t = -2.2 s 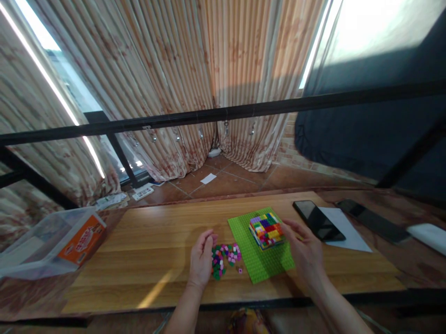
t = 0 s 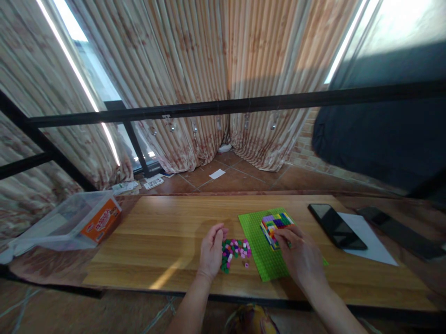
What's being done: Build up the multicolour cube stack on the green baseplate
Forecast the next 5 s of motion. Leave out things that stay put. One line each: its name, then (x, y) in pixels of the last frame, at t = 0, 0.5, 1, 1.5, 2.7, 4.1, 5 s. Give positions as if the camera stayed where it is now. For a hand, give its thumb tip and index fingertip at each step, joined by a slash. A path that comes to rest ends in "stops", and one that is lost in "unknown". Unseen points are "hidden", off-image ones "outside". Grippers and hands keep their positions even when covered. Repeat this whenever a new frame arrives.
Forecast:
right hand: (277, 234)/(274, 235) (280, 241)/(275, 235) (291, 237)/(287, 228) (234, 275)/(229, 275) (284, 232)/(279, 233) (275, 231)/(276, 233) (230, 269)/(223, 270)

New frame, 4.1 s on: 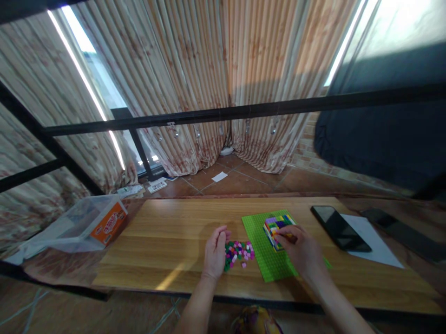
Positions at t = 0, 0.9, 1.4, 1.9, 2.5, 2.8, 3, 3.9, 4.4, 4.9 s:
right hand: (277, 232)/(278, 235) (234, 270)/(227, 271) (232, 263)/(228, 268) (288, 234)/(284, 237) (287, 237)/(282, 241) (288, 236)/(283, 240) (288, 236)/(283, 240) (287, 234)/(287, 239) stops

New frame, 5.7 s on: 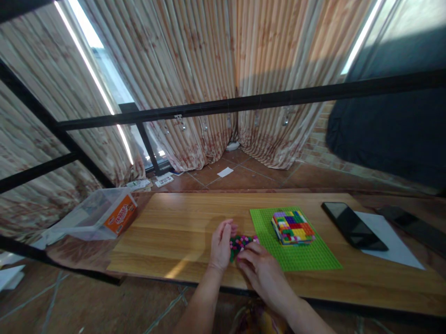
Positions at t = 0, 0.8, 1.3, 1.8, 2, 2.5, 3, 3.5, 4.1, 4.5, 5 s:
small dark green brick: hidden (259, 243) (291, 231) (286, 231) (286, 232) (287, 233) (288, 232) (289, 233) hidden hidden hidden
right hand: (242, 262)/(237, 264) (262, 243)/(258, 245) (295, 233)/(290, 234) (290, 233)/(285, 235) (290, 233)/(285, 236) (290, 231)/(288, 236) (289, 232)/(287, 237) (301, 228)/(299, 228) (252, 252)/(245, 252) (249, 254)/(243, 254) (254, 243)/(249, 247)

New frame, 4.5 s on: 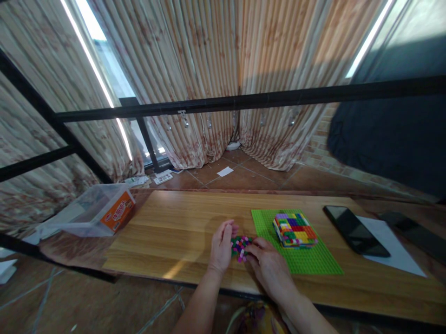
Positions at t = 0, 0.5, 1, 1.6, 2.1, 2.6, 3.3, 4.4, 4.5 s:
small dark green brick: hidden (249, 244) (286, 235) (285, 234) (286, 233) (286, 231) hidden hidden hidden
right hand: (249, 255)/(243, 255) (255, 245)/(250, 249) (291, 235)/(285, 239) (289, 232)/(288, 236) (290, 232)/(289, 236) (290, 229)/(291, 232) (263, 249)/(256, 251) (252, 248)/(246, 250) (253, 246)/(246, 247)

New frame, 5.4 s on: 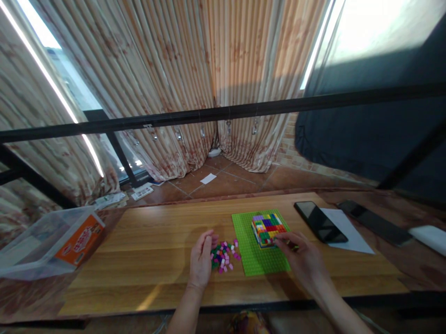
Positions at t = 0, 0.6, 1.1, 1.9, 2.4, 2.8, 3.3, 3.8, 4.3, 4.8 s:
small dark green brick: hidden hidden hidden hidden hidden hidden hidden hidden (255, 244) (271, 237)
right hand: (277, 239)/(274, 239) (273, 240)/(269, 240) (275, 242)/(270, 240) (278, 247)/(270, 241) (274, 243)/(273, 238) (226, 270)/(218, 272) (222, 268)/(216, 267) (223, 263)/(218, 264) (258, 246)/(255, 246) (275, 239)/(269, 236)

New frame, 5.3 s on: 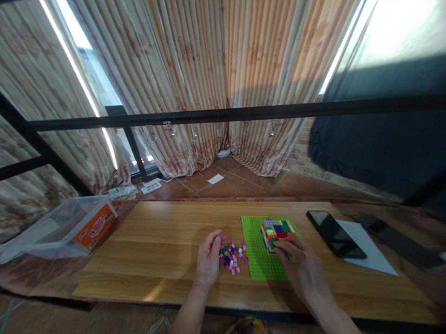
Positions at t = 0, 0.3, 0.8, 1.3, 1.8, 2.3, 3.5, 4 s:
left hand: (220, 238)/(223, 233) (220, 238)/(223, 232) (221, 238)/(223, 233) (220, 238)/(222, 233) (220, 238)/(223, 233) (216, 237)/(222, 233) (223, 241)/(226, 237) (230, 246)/(233, 248)
right hand: (278, 247)/(273, 246) (278, 246)/(275, 245) (278, 246)/(275, 249) (278, 245)/(274, 247) (281, 240)/(283, 239) (256, 254)/(252, 254) (231, 256)/(228, 260) (233, 249)/(230, 256)

